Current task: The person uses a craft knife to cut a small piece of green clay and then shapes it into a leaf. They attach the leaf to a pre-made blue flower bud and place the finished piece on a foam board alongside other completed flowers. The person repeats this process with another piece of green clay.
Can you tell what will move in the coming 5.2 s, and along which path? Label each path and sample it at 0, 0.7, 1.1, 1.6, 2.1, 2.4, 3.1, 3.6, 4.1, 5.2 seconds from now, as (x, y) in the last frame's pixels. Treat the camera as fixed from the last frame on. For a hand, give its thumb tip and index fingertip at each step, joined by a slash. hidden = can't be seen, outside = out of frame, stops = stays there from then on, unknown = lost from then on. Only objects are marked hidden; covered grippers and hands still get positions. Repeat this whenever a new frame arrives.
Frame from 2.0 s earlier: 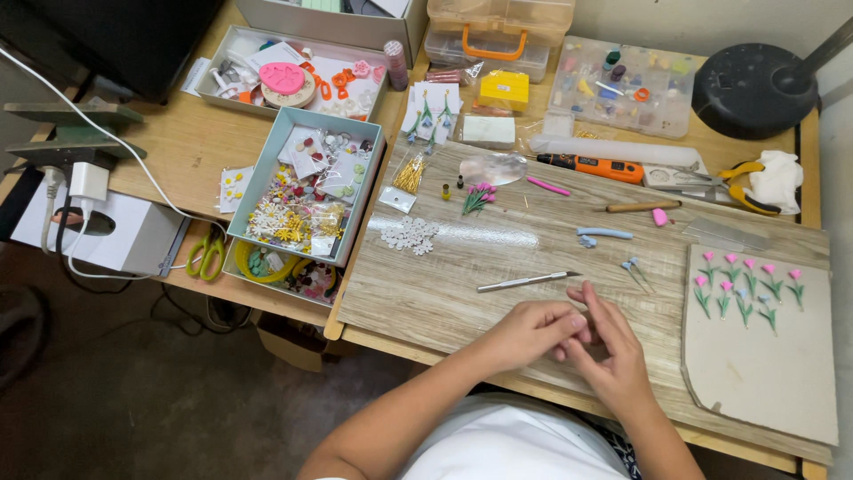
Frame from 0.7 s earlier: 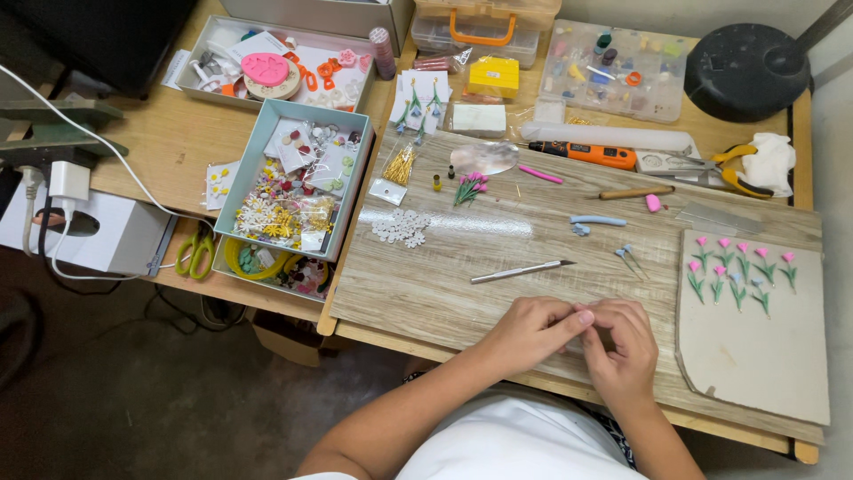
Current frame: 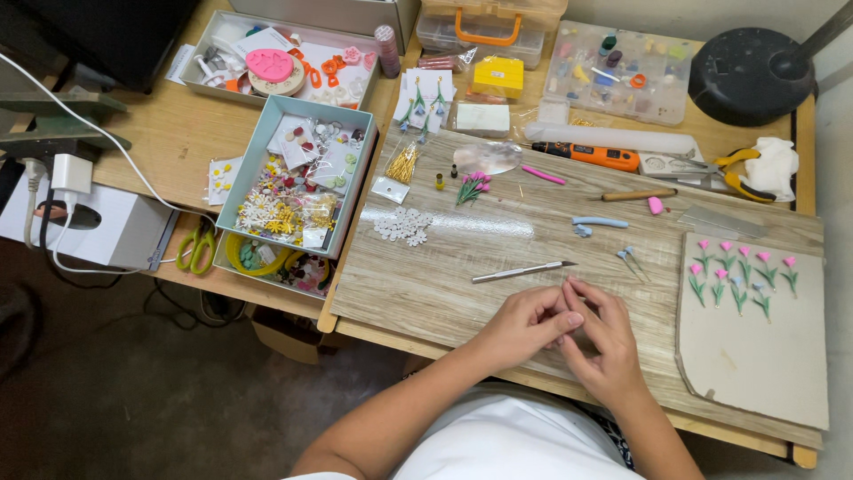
left hand: (577, 317)/(561, 327) (577, 305)/(575, 336) (586, 320)/(586, 345) (573, 309)/(583, 334) (582, 317)/(579, 328) (579, 332)/(587, 338) (574, 316)/(556, 334) (572, 310)/(570, 339) (584, 318)/(583, 333) (573, 300)/(588, 336)
right hand: (562, 330)/(567, 287) (582, 322)/(576, 304) (605, 320)/(590, 329) (577, 325)/(587, 311) (576, 323)/(577, 288) (580, 331)/(574, 292) (551, 344)/(567, 294) (569, 325)/(579, 313) (589, 327)/(581, 301) (589, 325)/(597, 300)

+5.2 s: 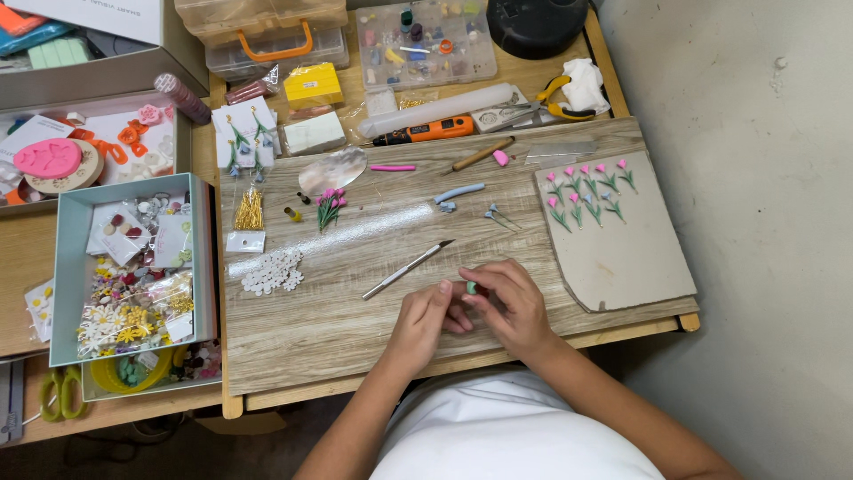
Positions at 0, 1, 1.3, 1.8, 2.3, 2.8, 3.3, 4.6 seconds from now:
small piece of green clay: (471, 287) (467, 295) (466, 297) (470, 293) (456, 289) (452, 286) (466, 297) (459, 286)
left hand: (446, 280)/(474, 305) (465, 295)/(458, 310) (456, 287)/(463, 312) (468, 294)/(463, 326) (464, 292)/(464, 308) (448, 289)/(460, 312) (458, 289)/(467, 321) (456, 286)/(460, 302)
right hand: (465, 297)/(463, 271) (453, 320)/(446, 277) (457, 307)/(453, 280) (471, 296)/(464, 291) (457, 306)/(460, 284) (455, 305)/(451, 274) (463, 304)/(463, 293) (452, 316)/(449, 270)

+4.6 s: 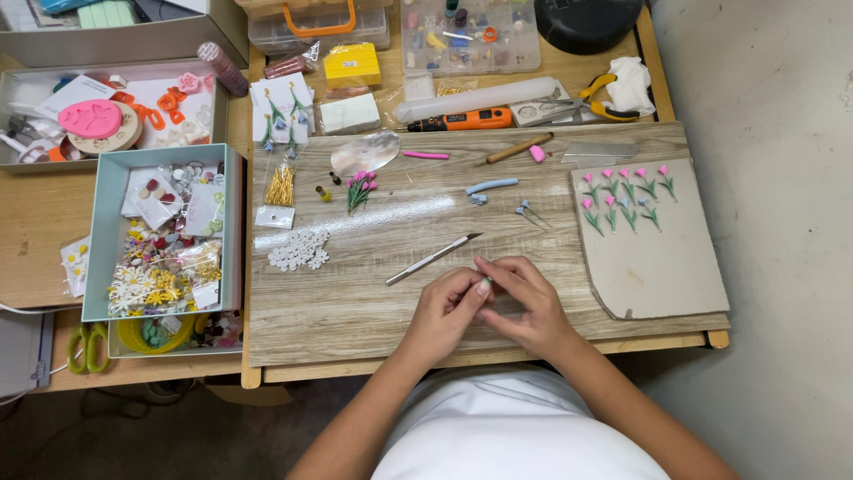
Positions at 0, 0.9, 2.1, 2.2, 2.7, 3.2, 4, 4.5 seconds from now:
small piece of green clay: (488, 280) (494, 283) hidden hidden (481, 280) (484, 289) (495, 284) (489, 315)
left hand: (486, 280)/(488, 297) (485, 286)/(494, 292) (493, 281)/(496, 293) (489, 280)/(489, 292) (487, 283)/(487, 289) (478, 275)/(475, 311) (480, 282)/(483, 265) (489, 321)/(490, 313)
right hand: (478, 310)/(479, 264) (500, 285)/(483, 258) (497, 287)/(495, 279) (499, 281)/(486, 268) (490, 295)/(477, 261) (486, 300)/(488, 282) (502, 289)/(509, 300) (488, 323)/(510, 299)

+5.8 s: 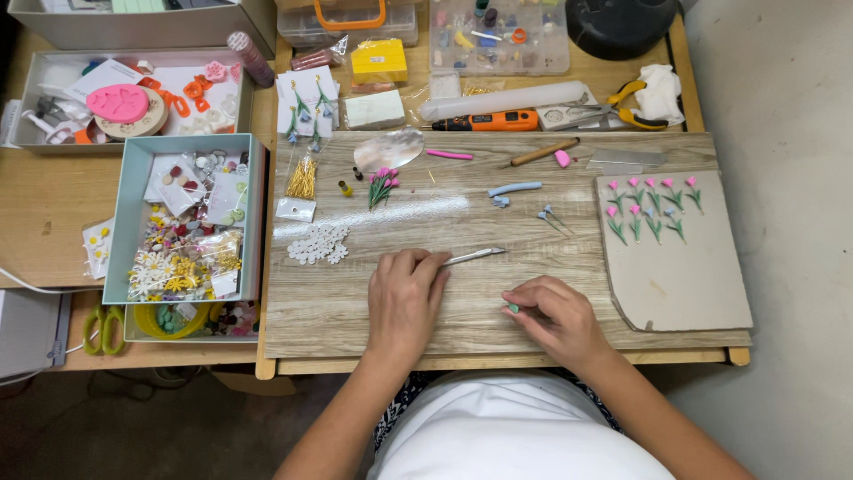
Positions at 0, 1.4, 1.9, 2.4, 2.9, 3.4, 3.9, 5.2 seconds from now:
small piece of green clay: (513, 308) hidden hidden hidden hidden hidden (473, 283) (494, 276)
silver craft knife: (454, 260) (435, 242) stops
left hand: (444, 277)/(446, 261) (424, 257)/(428, 242) (420, 257)/(426, 242) (424, 258)/(429, 244) stops
right hand: (506, 308)/(507, 299) (467, 323)/(458, 268) (455, 338)/(445, 274) (458, 324)/(445, 270) (458, 323)/(449, 264) (458, 323)/(454, 261) (466, 315)/(460, 258) (493, 306)/(489, 251)

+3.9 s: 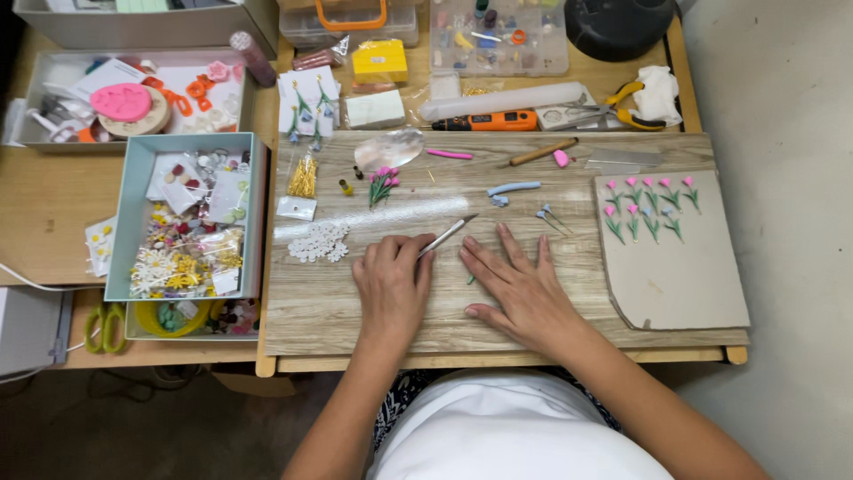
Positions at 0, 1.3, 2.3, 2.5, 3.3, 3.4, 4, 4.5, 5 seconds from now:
small piece of green clay: (473, 279) (493, 272) (491, 269) (486, 267) (504, 268) (505, 274) (510, 298) stops
silver craft knife: (439, 241) (436, 241) (419, 229) (414, 227) (415, 238) stops
left hand: (431, 256)/(433, 241) (428, 257)/(430, 241) (402, 257)/(417, 244) (405, 257)/(417, 241) (491, 279)/(488, 270) (497, 283)/(494, 267) (502, 299)/(511, 292) (491, 289)/(491, 283) (497, 288)/(502, 301)
right hand: (465, 311)/(460, 254) (492, 302)/(489, 247) (495, 303)/(496, 246) (496, 304)/(496, 248) (513, 286)/(514, 272) (509, 289)/(512, 278) (500, 311)/(515, 280) (503, 305)/(499, 288) (501, 306)/(501, 279)

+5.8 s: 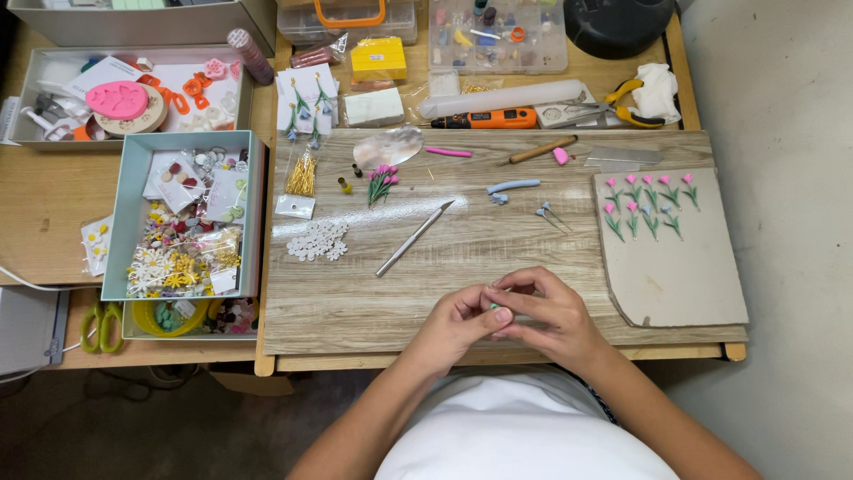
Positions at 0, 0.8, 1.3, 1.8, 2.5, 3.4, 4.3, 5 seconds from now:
small piece of green clay: (496, 308) (515, 307) (507, 291) (505, 282) (502, 282) (505, 281) (509, 277) (503, 286)
left hand: (507, 308)/(497, 317) (509, 307)/(512, 301) (499, 297)/(499, 290) (494, 288)/(492, 283) (494, 288)/(493, 280) (494, 285)/(496, 284) (504, 291)/(500, 276) (492, 282)/(497, 275)
right hand: (495, 325)/(489, 291) (500, 320)/(507, 292) (514, 291)/(515, 289) (526, 278)/(515, 272) (513, 289)/(510, 280) (513, 284)/(512, 279) stops

